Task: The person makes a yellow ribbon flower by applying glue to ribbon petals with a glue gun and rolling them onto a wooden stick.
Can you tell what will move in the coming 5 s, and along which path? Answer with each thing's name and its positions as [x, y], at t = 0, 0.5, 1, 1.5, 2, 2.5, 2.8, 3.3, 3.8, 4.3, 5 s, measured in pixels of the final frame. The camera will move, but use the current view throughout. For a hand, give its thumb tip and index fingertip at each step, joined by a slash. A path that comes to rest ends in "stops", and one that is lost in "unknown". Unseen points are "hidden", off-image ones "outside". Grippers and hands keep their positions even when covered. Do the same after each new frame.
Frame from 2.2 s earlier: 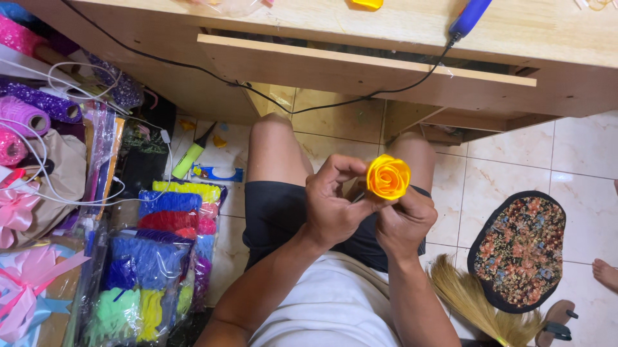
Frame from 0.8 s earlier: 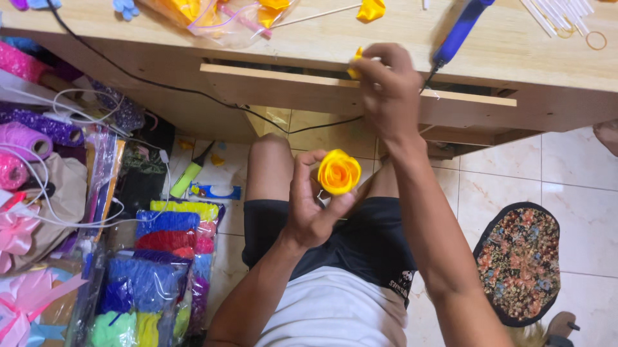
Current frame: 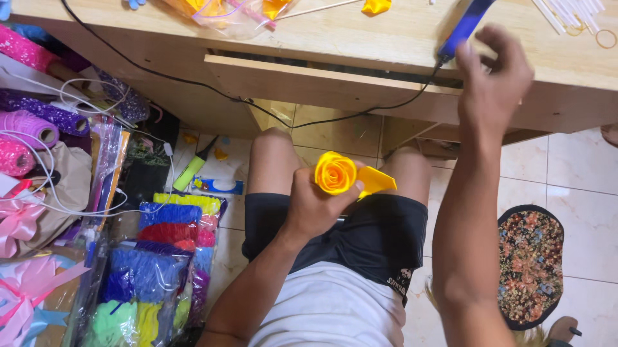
yellow ribbon rose on a wooden stick: [335, 173] [315, 167] [303, 163] [303, 164] [300, 168] [295, 169] [322, 183] [330, 180] [364, 177] [370, 173] [391, 189]
blue glue gun: [467, 23] [484, 69] [423, 175] [411, 182] [399, 198] [473, 125] [498, 12] [462, 37] stops
yellow ribbon petal: [376, 180] [353, 156] [343, 152] [343, 151] [340, 148] [342, 156] [366, 175] [365, 173] hidden hidden [359, 186]
left hand: [362, 187]/[353, 168] [345, 169]/[337, 161] [332, 167]/[322, 159] [333, 170]/[318, 159] [329, 170]/[315, 163] [332, 167]/[324, 159] [353, 190]/[339, 175] [358, 186]/[344, 175] [365, 191]/[348, 192] [352, 178]/[342, 185] [359, 197]/[351, 193]
right hand: [458, 54]/[470, 37] [459, 89]/[461, 83] [407, 187]/[403, 188] [396, 197]/[394, 197] [388, 213]/[391, 215] [452, 136]/[461, 141] [480, 19]/[484, 20] [445, 90]/[470, 64] [354, 196]/[363, 141] [358, 188]/[361, 190] [383, 194]/[380, 202]

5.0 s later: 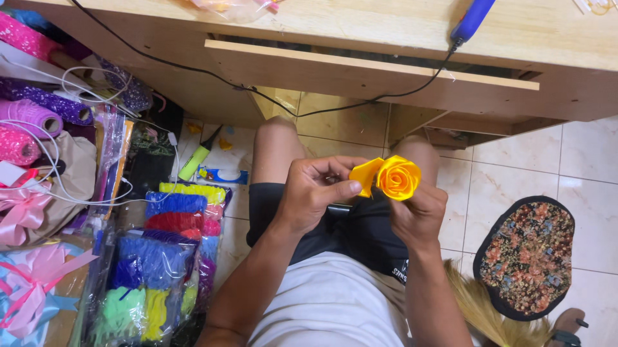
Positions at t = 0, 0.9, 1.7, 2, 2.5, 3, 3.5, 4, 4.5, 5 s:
yellow ribbon rose on a wooden stick: [398, 178] [390, 171] [377, 176] [379, 177] [377, 178] [376, 190] [343, 172] [349, 185] [327, 167] [336, 169]
yellow ribbon petal: outside outside outside outside outside outside outside outside [412, 83] [377, 148]
left hand: [365, 187]/[357, 182] [378, 195]/[372, 175] [371, 192]/[355, 175] [373, 198]/[359, 179] [373, 196]/[354, 174] [388, 219]/[369, 161] [371, 200]/[357, 165] [370, 215]/[354, 162] [352, 161]/[352, 154] [369, 158]/[364, 154]
right hand: [390, 183]/[387, 191] [381, 188]/[375, 182] [369, 194]/[365, 193] [370, 195]/[366, 191] [370, 193]/[366, 194] [367, 205]/[372, 196] [350, 186]/[355, 183] outside [425, 102]/[431, 77] [396, 142]/[404, 132]

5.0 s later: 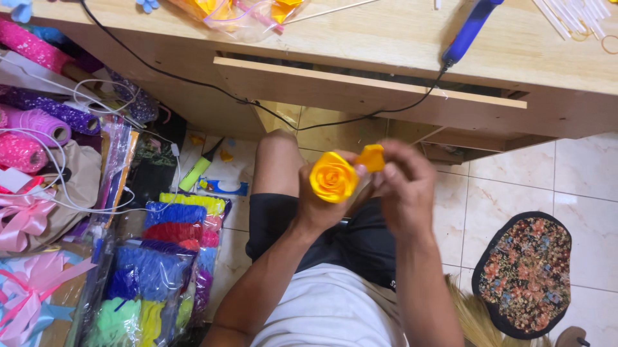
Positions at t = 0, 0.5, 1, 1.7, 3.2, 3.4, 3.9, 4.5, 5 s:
yellow ribbon rose on a wooden stick: [332, 178] [310, 169] [310, 163] [304, 166] [349, 195] [359, 193] [375, 190] [394, 191] [385, 190]
blue glue gun: [471, 29] [511, 11] [419, 167] [402, 180] [455, 36] stops
yellow ribbon petal: [371, 158] [348, 152] [344, 145] [339, 141] [364, 159] [360, 161] [361, 160] [357, 183] [360, 188]
left hand: [364, 167]/[359, 164] [342, 164]/[334, 155] [341, 158]/[332, 151] [337, 156]/[327, 151] [359, 180]/[355, 169] [353, 177]/[352, 171] [351, 173]/[353, 173] [355, 183]/[351, 184] [365, 188]/[360, 187]
right hand: [390, 154]/[397, 144] [478, 33]/[480, 30] [405, 174]/[403, 182] [396, 192]/[399, 204] [373, 176]/[375, 164] [377, 182]/[376, 172] [362, 192]/[359, 185] [390, 193]/[391, 208] [380, 195]/[375, 206]

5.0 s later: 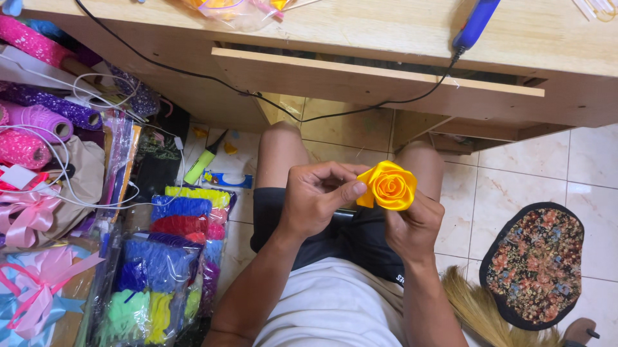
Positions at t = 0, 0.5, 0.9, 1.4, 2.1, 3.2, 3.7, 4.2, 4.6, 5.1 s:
yellow ribbon rose on a wooden stick: [392, 186] [390, 182] [389, 180] [388, 174] [389, 195] [386, 203] [329, 186] [348, 189] [329, 179] [338, 163]
yellow ribbon petal: hidden hidden hidden hidden hidden hidden hidden hidden [396, 12] [378, 167]
left hand: [371, 185]/[366, 184] [371, 194]/[368, 183] [383, 198]/[364, 172] [380, 183]/[356, 166] [383, 214]/[366, 174] [394, 222]/[384, 177] [354, 209]/[338, 169] [374, 209]/[358, 183] [357, 179]/[350, 172] [366, 174]/[347, 163]
right hand: [387, 190]/[382, 202] [383, 198]/[379, 192] [379, 201]/[378, 192] [372, 194]/[370, 196] [382, 203]/[383, 203] [371, 209]/[379, 204] [386, 121]/[388, 117] unknown

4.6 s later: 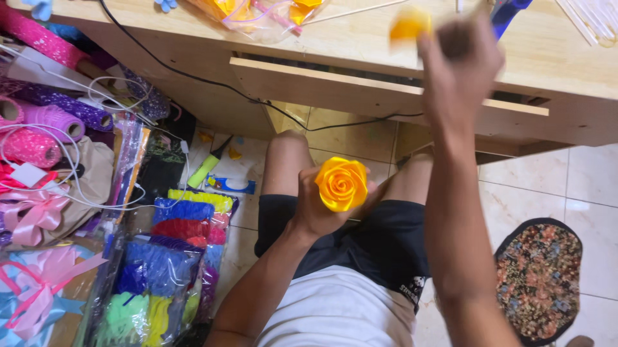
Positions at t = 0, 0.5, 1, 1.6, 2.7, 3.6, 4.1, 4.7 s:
yellow ribbon rose on a wooden stick: [342, 184] [348, 170] [329, 172] [317, 168] [313, 169] [350, 193] [376, 209] [360, 201]
blue glue gun: [510, 13] [510, 13] [528, 34] [444, 173] [437, 171] [486, 51] stops
yellow ribbon petal: [409, 27] [388, 174] [374, 162] [366, 150] [364, 149] [389, 176] [388, 175] [378, 159]
left hand: [369, 185]/[362, 178] [375, 181]/[357, 170] [362, 171]/[355, 164] [357, 160]/[345, 150] [356, 159]/[345, 152] [380, 198]/[372, 177] [378, 185]/[378, 181] [377, 177]/[371, 171]
right hand: [419, 32]/[434, 41] [431, 105]/[447, 91] [493, 46]/[495, 42] [424, 186]/[418, 193] [421, 187]/[427, 186] [469, 92]/[500, 80] [381, 194]/[391, 175] [362, 199]/[365, 204]

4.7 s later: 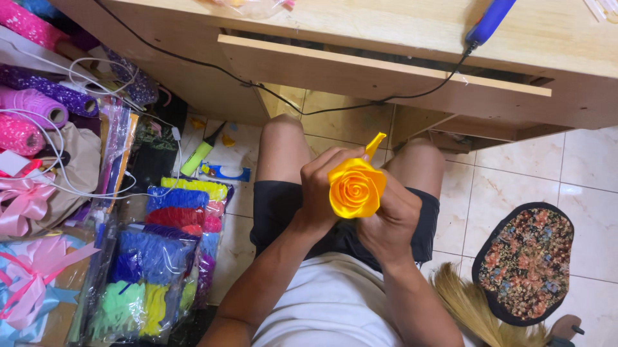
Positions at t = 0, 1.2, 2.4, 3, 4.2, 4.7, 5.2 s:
yellow ribbon rose on a wooden stick: [355, 189] [416, 183] [406, 180] [399, 175] [371, 206] [364, 196] [343, 172]
yellow ribbon petal: [374, 146] [384, 173] [387, 174] hidden hidden hidden hidden
left hand: [373, 164]/[367, 158] [382, 175]/[377, 173] [395, 201]/[384, 168] [395, 181]/[372, 160] [399, 232]/[395, 192] [384, 234]/[372, 183] [359, 195]/[348, 168]
right hand: [357, 187]/[361, 192] [412, 187]/[408, 202] [395, 194]/[392, 193] [388, 193]/[386, 192] [387, 201]/[382, 192] unknown

